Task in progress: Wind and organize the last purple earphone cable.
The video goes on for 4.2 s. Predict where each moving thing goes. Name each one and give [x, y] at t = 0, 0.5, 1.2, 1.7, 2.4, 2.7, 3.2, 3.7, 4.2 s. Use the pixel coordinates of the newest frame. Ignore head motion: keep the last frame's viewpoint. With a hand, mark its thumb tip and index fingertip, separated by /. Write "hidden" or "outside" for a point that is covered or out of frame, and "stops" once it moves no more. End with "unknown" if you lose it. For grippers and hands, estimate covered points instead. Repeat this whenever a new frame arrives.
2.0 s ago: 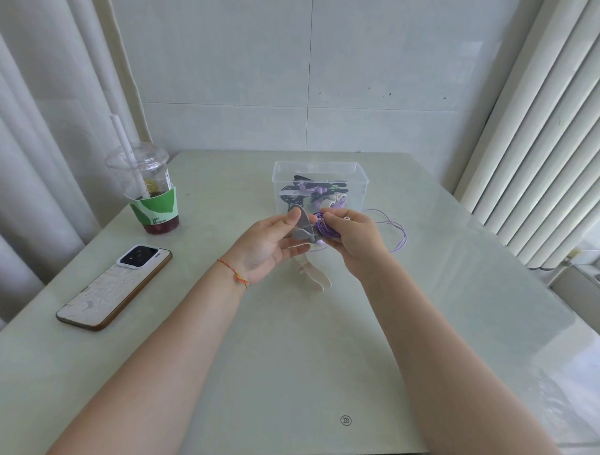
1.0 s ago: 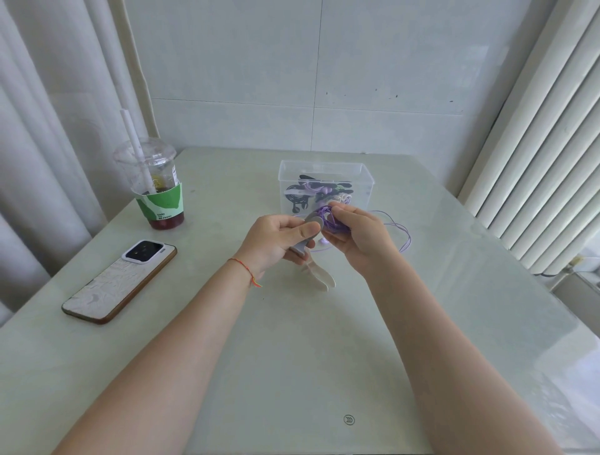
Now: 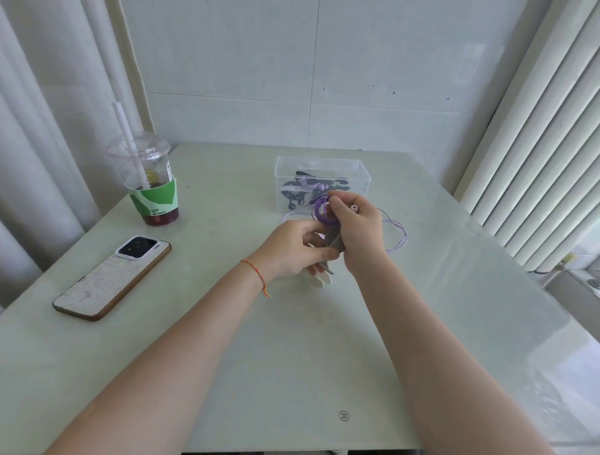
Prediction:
gray plastic clip: [328, 250] [308, 231] [312, 231] [313, 237] [312, 237] [311, 236] [313, 240] [314, 244] [314, 221]
darker purple earphones: [324, 209] [320, 208] [317, 217] [320, 216] [317, 223] [314, 222] [317, 226] [316, 231] [316, 218]
left hand: [335, 254]/[337, 239] [313, 225]/[309, 222] [317, 228]/[320, 212] [326, 220]/[327, 227] [311, 234]/[316, 220] [309, 233]/[314, 215] [310, 238]/[306, 201] [313, 244]/[322, 220] [308, 229]/[305, 207]
right hand: [332, 203]/[329, 198] [325, 197]/[319, 194] [317, 206]/[313, 201] [321, 205]/[314, 203] [319, 210]/[315, 210] [320, 209]/[314, 213] [324, 215]/[314, 221] [326, 222]/[317, 229] [325, 216]/[318, 218]

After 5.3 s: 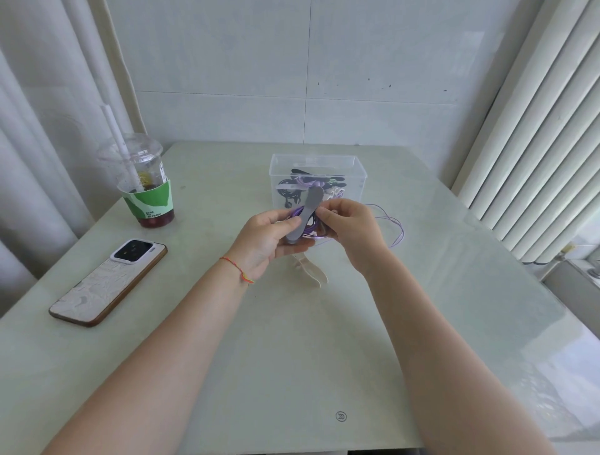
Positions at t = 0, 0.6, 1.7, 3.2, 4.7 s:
gray plastic clip: [305, 214] [292, 220] [283, 213] [300, 183] [317, 148]
darker purple earphones: [307, 223] [299, 223] [287, 225] [300, 196] [319, 146]
left hand: [300, 221]/[305, 216] [299, 227]/[300, 221] [292, 219]/[291, 211] [279, 201]/[282, 198] [281, 170]/[287, 171]
right hand: [319, 213]/[315, 216] [307, 223]/[302, 214] [314, 213]/[311, 218] [328, 195]/[328, 195] [337, 168]/[340, 176]

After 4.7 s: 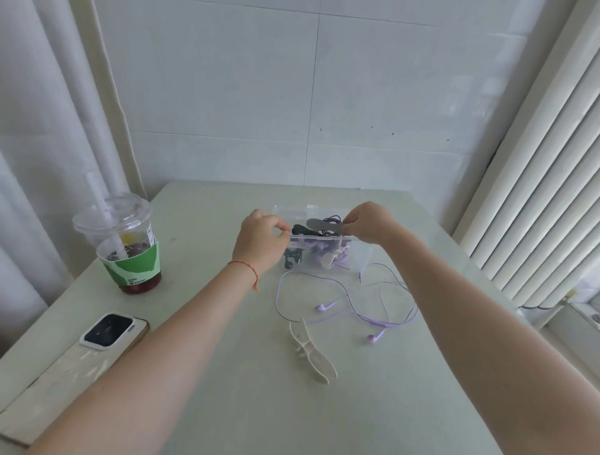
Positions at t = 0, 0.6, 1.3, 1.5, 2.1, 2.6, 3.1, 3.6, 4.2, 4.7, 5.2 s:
gray plastic clip: [327, 226] [342, 245] stops
darker purple earphones: [330, 225] [352, 257] stops
light purple earphones: [349, 302] [342, 294] [338, 295] [333, 302] [335, 302] [319, 274] [314, 266] [305, 259] [305, 273] [298, 280] [305, 278]
left hand: [282, 231]/[289, 232] [298, 266]/[301, 274] [317, 266]/[319, 262] [265, 237]/[280, 254] [313, 261]/[317, 242] [247, 245]/[262, 254] [330, 262]/[331, 270] [301, 283]/[293, 290] [286, 252]/[290, 262] [316, 253]/[313, 269] [281, 249]/[282, 262]
right hand: [343, 228]/[346, 235] [333, 242]/[327, 245] [323, 263]/[323, 267] [329, 260]/[331, 270] [323, 256]/[321, 272] [347, 242]/[345, 249] [323, 237]/[319, 251] [347, 222]/[338, 236] [368, 277]/[381, 278] [310, 261]/[301, 247] [379, 241]/[370, 232]

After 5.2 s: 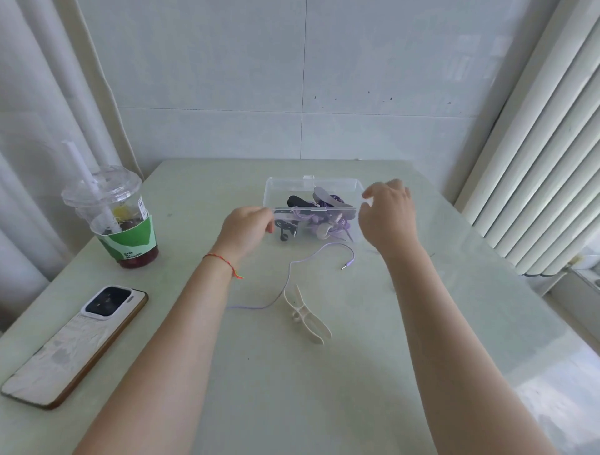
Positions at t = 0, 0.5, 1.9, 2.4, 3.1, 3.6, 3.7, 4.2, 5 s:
light purple earphones: [302, 249] [326, 236] [331, 238] [337, 245] [333, 240] [285, 211] [285, 210] [307, 227] [293, 213]
left hand: [273, 217]/[275, 229] [262, 202]/[253, 219] [306, 210]/[308, 230] [302, 214]/[310, 222] [309, 216]/[326, 207] [280, 192]/[293, 187] [283, 199]/[294, 192] [304, 231]/[320, 224] [295, 207]/[305, 201]
right hand: [374, 206]/[366, 198] [326, 211]/[335, 228] [314, 213]/[313, 215] [325, 204]/[304, 201] [315, 195]/[305, 198] [293, 232]/[306, 251] [295, 230]/[303, 247] [313, 210]/[314, 215] [306, 227]/[305, 243]

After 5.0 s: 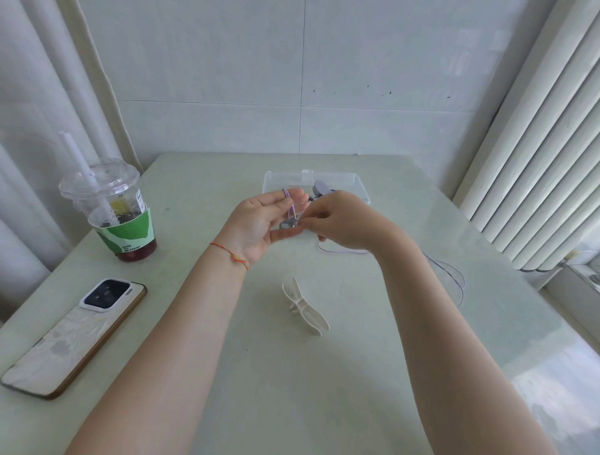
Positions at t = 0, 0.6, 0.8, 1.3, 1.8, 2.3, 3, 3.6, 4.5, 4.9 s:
light purple earphones: [292, 206] [304, 205] [285, 199] [307, 210] [302, 228] [289, 203] [299, 201] [303, 221] [302, 227] [296, 202]
left hand: [293, 201]/[304, 194] [299, 187]/[316, 186] [285, 189]/[297, 184] [310, 196]/[324, 203] [305, 218]/[319, 226] [282, 184]/[296, 182] [292, 185]/[309, 183] [310, 205]/[315, 225] [306, 211]/[319, 225] [294, 185]/[314, 188]
right hand: [305, 220]/[304, 235] [311, 205]/[306, 221] [304, 218]/[299, 233] [319, 202]/[311, 215] [317, 204]/[317, 216] [303, 226]/[297, 241] [304, 225]/[300, 239] [321, 196]/[323, 205] [309, 210]/[315, 220] [314, 208]/[314, 224]

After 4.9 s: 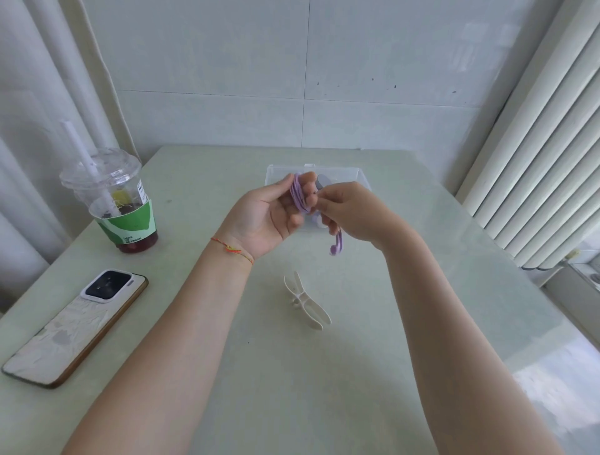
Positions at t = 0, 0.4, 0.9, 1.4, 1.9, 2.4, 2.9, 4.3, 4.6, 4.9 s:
light purple earphones: [299, 195] [296, 206] [302, 219] [300, 224] [300, 223] [297, 224] [316, 223] [317, 249] [320, 252] [325, 254]
cream plastic clip: [307, 301] [307, 301] [307, 301] [307, 301] [307, 301] [307, 301] [307, 301] [307, 301] [312, 312] [300, 285]
left hand: [298, 178]/[318, 181] [299, 188]/[311, 192] [305, 190]/[315, 222] [306, 207]/[304, 218] [300, 212]/[303, 216] [289, 214]/[291, 217] [308, 216]/[315, 210] [310, 239]/[301, 249] [319, 292]/[301, 297] [318, 287]/[313, 257]
right hand: [318, 201]/[317, 218] [308, 220]/[306, 232] [305, 219]/[306, 211] [302, 223]/[299, 215] [299, 219]/[299, 213] [291, 217]/[294, 209] [321, 207]/[316, 206] [322, 241]/[327, 239] [329, 246]/[333, 246] [335, 249]/[337, 251]

